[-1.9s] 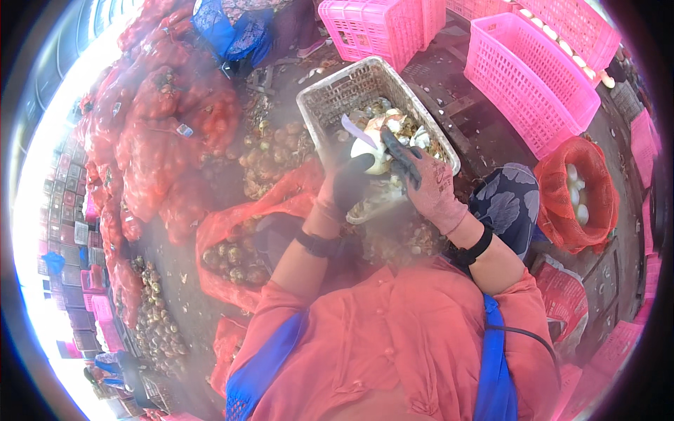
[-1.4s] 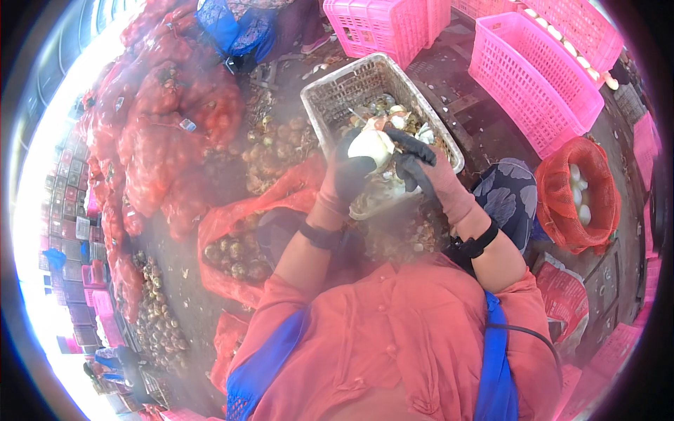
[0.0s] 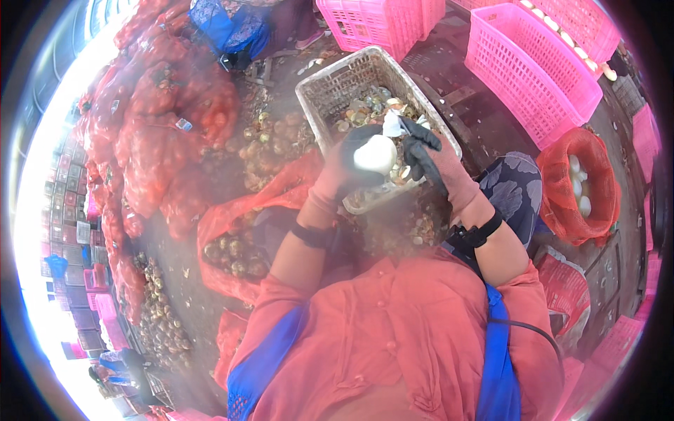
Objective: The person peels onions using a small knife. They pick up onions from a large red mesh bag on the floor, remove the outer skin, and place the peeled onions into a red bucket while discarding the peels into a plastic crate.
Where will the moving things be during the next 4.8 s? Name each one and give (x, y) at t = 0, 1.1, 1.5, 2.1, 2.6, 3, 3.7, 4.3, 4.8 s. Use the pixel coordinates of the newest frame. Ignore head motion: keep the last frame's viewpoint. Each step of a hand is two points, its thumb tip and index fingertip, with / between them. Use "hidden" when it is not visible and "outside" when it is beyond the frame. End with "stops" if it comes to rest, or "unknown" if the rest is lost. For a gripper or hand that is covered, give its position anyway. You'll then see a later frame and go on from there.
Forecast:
small paring knife: (404, 127) (362, 135) (364, 132) (366, 127) (363, 133) (377, 122) (359, 132) (360, 139) (361, 146)
white peeled onion: (375, 155) (368, 145) (360, 138) (368, 146) (366, 149) (372, 145) (368, 149) (357, 144) (367, 153)
left hand: (383, 178)/(375, 134) (380, 157)/(368, 126) (363, 155)/(362, 123) (367, 155)/(371, 131) (364, 149)/(368, 127) (369, 153)/(372, 128) (376, 161)/(369, 127) (364, 157)/(358, 123) (381, 170)/(374, 133)
right hand: (407, 145)/(399, 125) (395, 156)/(385, 127) (397, 156)/(397, 118) (398, 161)/(388, 124) (391, 157)/(382, 126) (396, 148)/(387, 128) (391, 161)/(381, 130) (405, 154)/(407, 120) (398, 170)/(382, 132)

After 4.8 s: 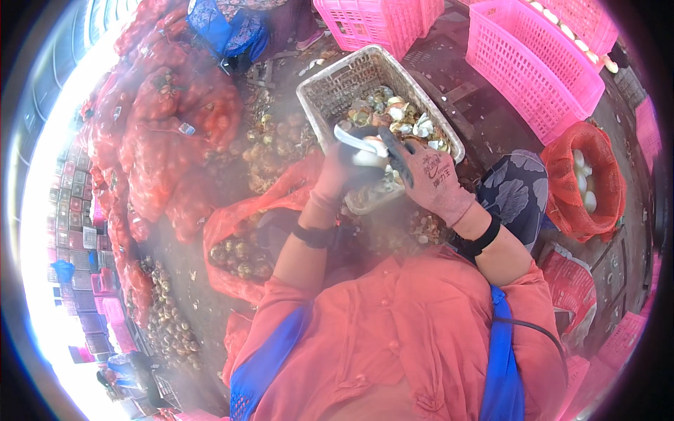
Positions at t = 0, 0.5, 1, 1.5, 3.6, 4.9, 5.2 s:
small paring knife: (363, 145) (401, 130) (366, 147) (381, 115) hidden hidden hidden
white peeled onion: (370, 153) (362, 151) (361, 151) (375, 147) (340, 135) (381, 143) (408, 143)
left hand: (384, 170)/(376, 132) (366, 165)/(362, 125) (368, 168)/(365, 128) (377, 157)/(371, 121) (359, 149)/(351, 113) (394, 159)/(357, 103) (414, 168)/(389, 110)
right hand: (401, 169)/(384, 131) (408, 148)/(400, 122) (399, 173)/(389, 135) (398, 155)/(389, 132) (408, 148)/(403, 114) (401, 142)/(391, 126) (423, 142)/(409, 132)

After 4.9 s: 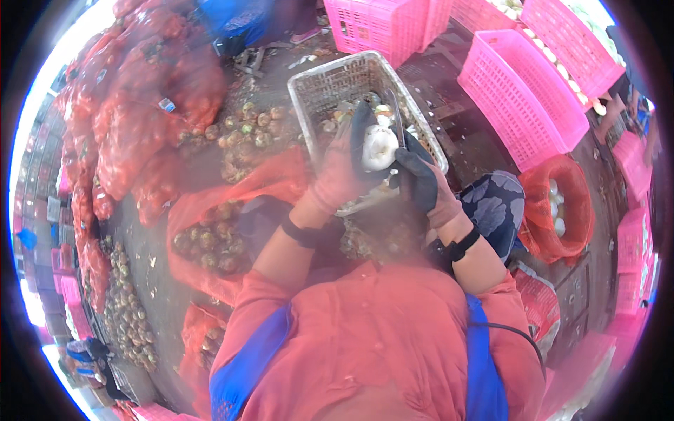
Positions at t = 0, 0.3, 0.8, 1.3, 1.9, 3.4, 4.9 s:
small paring knife: hidden hidden (599, 176) (538, 118) hidden (473, 103) (479, 101)
white peeled onion: (379, 147) (403, 152) (571, 170) (566, 233) stops
left hand: (389, 165)/(363, 104) (405, 176)/(392, 116) (380, 149)/(356, 95) (279, 108)/(256, 80) (283, 131)/(270, 115) (291, 133)/(285, 114) (287, 135)/(281, 114)
right hand: (399, 149)/(388, 133) (420, 153)/(406, 141) (578, 179)/(588, 173) (522, 135)/(522, 131) (463, 132)/(461, 120) (463, 127)/(462, 123) (470, 126)/(463, 117)

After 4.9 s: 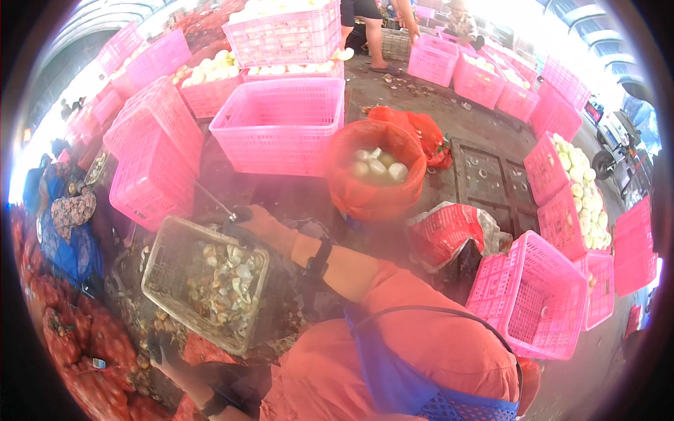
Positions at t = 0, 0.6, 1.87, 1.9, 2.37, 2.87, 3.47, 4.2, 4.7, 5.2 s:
small paring knife: (219, 204) (213, 213) hidden hidden hidden hidden hidden hidden hidden (204, 303)
large brown-skinned onion: hidden hidden hidden hidden hidden hidden outside outside (164, 390) (171, 311)
open red mesh onion bag: (202, 361) (202, 361) (223, 420) outside (227, 417) (210, 416) stops
left hand: (163, 340)/(149, 329) (186, 405)/(178, 402) outside outside outside outside outside outside (160, 413)/(153, 386) (180, 319)/(157, 300)
right hand: (227, 230)/(224, 224) (232, 237)/(229, 234) (214, 278)/(212, 269) (215, 277)/(212, 268) (206, 294)/(203, 282) (206, 290)/(203, 282) (210, 283)/(210, 275) (220, 283)/(217, 273) (229, 302)/(220, 299) (232, 296)/(214, 287)

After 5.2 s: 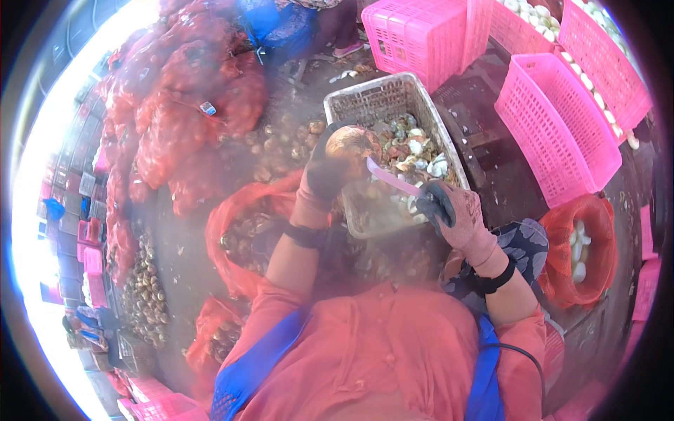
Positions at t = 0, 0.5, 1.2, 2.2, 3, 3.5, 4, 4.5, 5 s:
small paring knife: (398, 183) (391, 191) (403, 188) (405, 195) (407, 199) (399, 196) (404, 158) hidden hidden
large brown-skinned onion: (351, 148) (349, 154) (358, 163) (363, 174) (365, 185) (375, 181) (393, 180) (392, 183) (370, 147)
left hand: (356, 167)/(349, 126) (359, 172)/(348, 128) (374, 181)/(354, 136) (376, 187)/(370, 157) (359, 193)/(368, 169) (378, 189)/(381, 164) (389, 194)/(393, 166) (385, 191)/(393, 157) (370, 171)/(378, 147)
right hand: (428, 209)/(426, 185) (421, 213)/(420, 192) (424, 208)/(426, 189) (421, 211)/(427, 201) (425, 217)/(427, 206) (422, 216)/(419, 181) (420, 186)/(409, 172) (443, 162)/(436, 163) (412, 187)/(422, 148)

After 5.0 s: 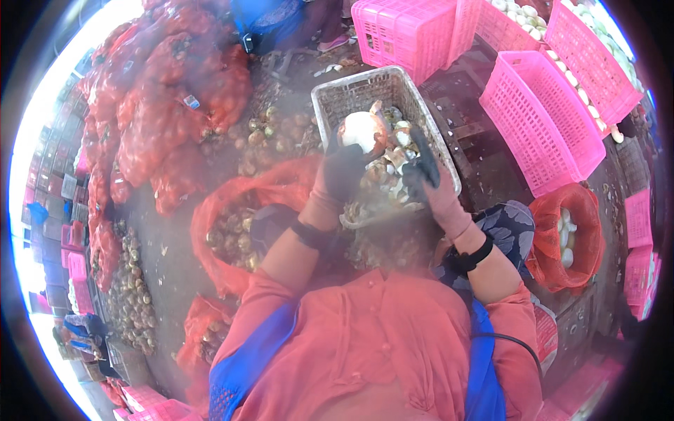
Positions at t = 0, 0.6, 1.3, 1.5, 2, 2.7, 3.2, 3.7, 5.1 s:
small paring knife: hidden (389, 131) (401, 123) (424, 122) (385, 132) (378, 143) (373, 152) (391, 135) (389, 120)
large brown-skinned onion: (362, 135) (378, 139) (390, 159) (397, 144) (358, 134) (341, 137) (370, 151) (378, 168) (385, 159)
left hand: (363, 158)/(371, 134) (383, 157)/(385, 152) (388, 182)/(381, 122) (385, 162)/(372, 120) (371, 146)/(363, 122) (345, 146)/(346, 123) (372, 162)/(374, 132) (376, 174)/(386, 143) (379, 168)/(391, 128)
right hand: (407, 173)/(416, 135) (402, 164)/(406, 135) (413, 140)/(390, 148) (422, 138)/(400, 137) (397, 167)/(402, 146) (407, 165)/(401, 173) (406, 179)/(398, 140) (415, 167)/(403, 151) (411, 168)/(406, 142)

